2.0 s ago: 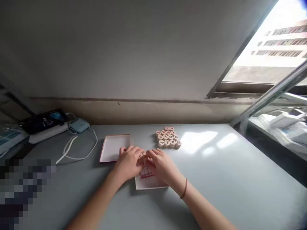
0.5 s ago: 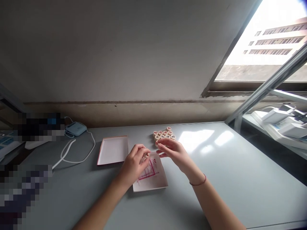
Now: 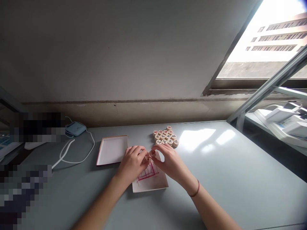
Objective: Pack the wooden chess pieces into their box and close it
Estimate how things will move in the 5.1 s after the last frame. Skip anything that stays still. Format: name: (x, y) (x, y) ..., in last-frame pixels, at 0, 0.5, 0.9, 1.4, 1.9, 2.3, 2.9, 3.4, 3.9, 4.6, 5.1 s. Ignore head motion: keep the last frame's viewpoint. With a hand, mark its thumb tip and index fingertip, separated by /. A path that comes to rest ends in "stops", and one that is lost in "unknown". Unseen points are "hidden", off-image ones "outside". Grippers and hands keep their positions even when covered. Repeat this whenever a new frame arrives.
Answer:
round wooden chess piece, red character: (169, 128) (169, 128) (169, 127) (162, 121) (159, 147) (162, 149) (156, 155) stops
round wooden chess piece: hidden hidden hidden (162, 125) (154, 154) (156, 159) hidden hidden hidden hidden hidden
round wooden chess piece, red character: hidden hidden hidden hidden (156, 132) (156, 132) (156, 132) (156, 132) (151, 131) (157, 146) (149, 156)
left hand: (147, 159)/(148, 158) (143, 161)/(148, 153) (143, 161)/(147, 154) (147, 159)/(146, 143) (152, 159)/(155, 155) (155, 160)/(155, 164) (149, 161)/(151, 152) (151, 161)/(152, 150) (141, 150)/(144, 143) (131, 166)/(136, 165) (135, 169)/(138, 172)
right hand: (154, 156)/(152, 153) (152, 159)/(148, 159) (167, 128)/(167, 126) (161, 125)/(161, 124) (160, 147)/(159, 145) (162, 149)/(161, 145) (159, 158)/(156, 160) (158, 139)/(156, 136) (152, 132)/(151, 133) (155, 146)/(154, 144) (147, 158)/(146, 156)

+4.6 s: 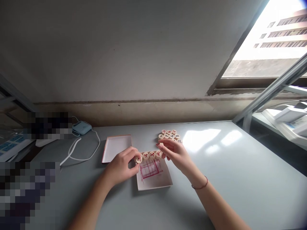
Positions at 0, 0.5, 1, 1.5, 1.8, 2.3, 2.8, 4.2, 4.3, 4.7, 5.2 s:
round wooden chess piece, red character: (161, 146) (153, 155) (148, 161) (140, 163) stops
round wooden chess piece, red character: (164, 132) (164, 132) (164, 132) (164, 132) (164, 132) (164, 132) (164, 132) (163, 130) (160, 127) (149, 150) (155, 153)
left hand: (135, 164)/(140, 163) (139, 168)/(142, 170) (140, 167)/(143, 169) (132, 155)/(139, 152) (133, 155)/(140, 154) (133, 156)/(140, 153) (136, 157)/(143, 156) (140, 150)/(148, 150) (140, 149)/(146, 145) (152, 156)/(153, 149) (146, 157)/(146, 157)
right hand: (159, 146)/(158, 144) (151, 157)/(150, 155) (149, 165)/(144, 162) (144, 167)/(142, 166) (145, 166)/(144, 168) (157, 145)/(156, 148) (149, 176)/(145, 175) (162, 132)/(162, 130) (158, 129)/(159, 127) (149, 151)/(149, 150) (156, 148)/(154, 148)

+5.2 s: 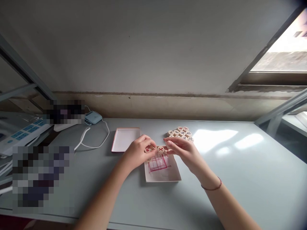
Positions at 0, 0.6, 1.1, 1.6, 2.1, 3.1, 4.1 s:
round wooden chess piece, red character: (166, 147) (165, 148) (156, 157) stops
round wooden chess piece: (153, 149) (155, 159) hidden hidden hidden hidden hidden
round wooden chess piece, red character: (180, 128) (180, 128) (180, 128) (179, 126) (178, 124) (161, 147) (171, 154)
round wooden chess piece: hidden hidden hidden hidden hidden (158, 147) (162, 158)
left hand: (155, 150)/(155, 150) (155, 160)/(154, 164) (152, 159)/(154, 150) (154, 163)/(154, 146) (157, 161)/(154, 143) (160, 150)/(164, 143) (162, 158)/(163, 159)
right hand: (167, 142)/(164, 142) (165, 150)/(162, 145) (160, 161)/(154, 158) (171, 136)/(170, 135) (176, 130)/(176, 127) (162, 147)/(163, 147) (170, 157)/(166, 157)

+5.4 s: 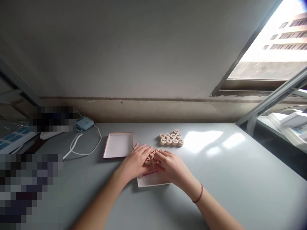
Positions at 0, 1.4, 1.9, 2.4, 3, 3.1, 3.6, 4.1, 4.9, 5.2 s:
white box base with red-printed sheet: (154, 169) (154, 169) (154, 169) (154, 169) (151, 162) stops
round wooden chess piece, red character: (176, 132) (161, 148) (165, 144) (162, 159) (160, 154) stops
round wooden chess piece: hidden (153, 153) (162, 162) hidden hidden hidden hidden hidden hidden hidden
round wooden chess piece, black character: (162, 135) (162, 135) (162, 135) (162, 135) (162, 135) (162, 135) (160, 134) (157, 132) (151, 153) (149, 158)
left hand: (154, 167)/(155, 150) (154, 157)/(159, 150) (162, 164)/(163, 167) (159, 168)/(154, 147) (154, 159)/(153, 142) (156, 160)/(151, 139) (156, 162)/(154, 145) (148, 154)/(149, 142) (139, 169)/(142, 168) (137, 166)/(141, 169)
right hand: (159, 163)/(156, 164) (160, 149)/(160, 147) (164, 146)/(164, 145) (165, 164)/(163, 165) (159, 154)/(160, 154) (159, 146)/(161, 147) (158, 135)/(158, 133) (155, 132)/(156, 131) (150, 151)/(149, 152) (149, 163)/(143, 162)

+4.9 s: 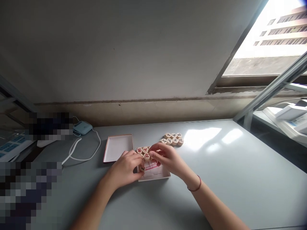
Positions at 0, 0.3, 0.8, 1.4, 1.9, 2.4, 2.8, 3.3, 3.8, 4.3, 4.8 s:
round wooden chess piece, black character: (152, 155) (149, 161) (145, 166) (142, 164) stops
round wooden chess piece, black character: (168, 135) (168, 135) (168, 135) (168, 135) (168, 135) (167, 133) (158, 135) (151, 156) (158, 153) (148, 166) (148, 164)
round wooden chess piece: hidden hidden hidden hidden hidden hidden hidden (147, 158) (149, 168) hidden hidden
left hand: (140, 172)/(143, 171) (138, 169)/(142, 171) (137, 164)/(140, 166) (138, 159)/(139, 163) (137, 159)/(138, 163) (137, 158)/(140, 162) (142, 157)/(144, 148) (146, 162)/(151, 152) (147, 169)/(149, 171) (146, 171)/(148, 150) (145, 171)/(147, 149)
right hand: (150, 153)/(149, 154) (150, 165)/(144, 164) (146, 170)/(144, 168) (146, 168)/(143, 165) (145, 167)/(143, 167) (165, 135)/(166, 134) (156, 135)/(157, 132) (151, 157)/(150, 154) (157, 153)/(157, 152) (150, 169)/(147, 171) (147, 168)/(147, 168)

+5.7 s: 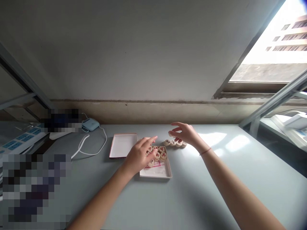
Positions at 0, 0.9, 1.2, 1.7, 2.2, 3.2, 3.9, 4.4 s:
round wooden chess piece, black character: (171, 133) (161, 147) (168, 141) (166, 148) (159, 162) (158, 161) (158, 161) hidden
round wooden chess piece, black character: hidden (150, 145) (160, 160) (157, 163) hidden hidden hidden hidden
round wooden chess piece, black character: (183, 137) (183, 137) (183, 137) (183, 137) (183, 137) (183, 136) (164, 151) (172, 147)
left hand: (155, 150)/(159, 138) (153, 148)/(152, 142) (160, 165)/(157, 162) (158, 165)/(159, 162) (154, 166)/(157, 150) (155, 168)/(157, 151) (163, 162)/(163, 147) (156, 156)/(157, 157)
right hand: (169, 133)/(170, 126) (164, 143)/(161, 145) (171, 139)/(169, 140) (167, 147)/(162, 143) (162, 162)/(165, 166) (180, 135)/(181, 136) (161, 154)/(160, 152) (174, 143)/(170, 150)

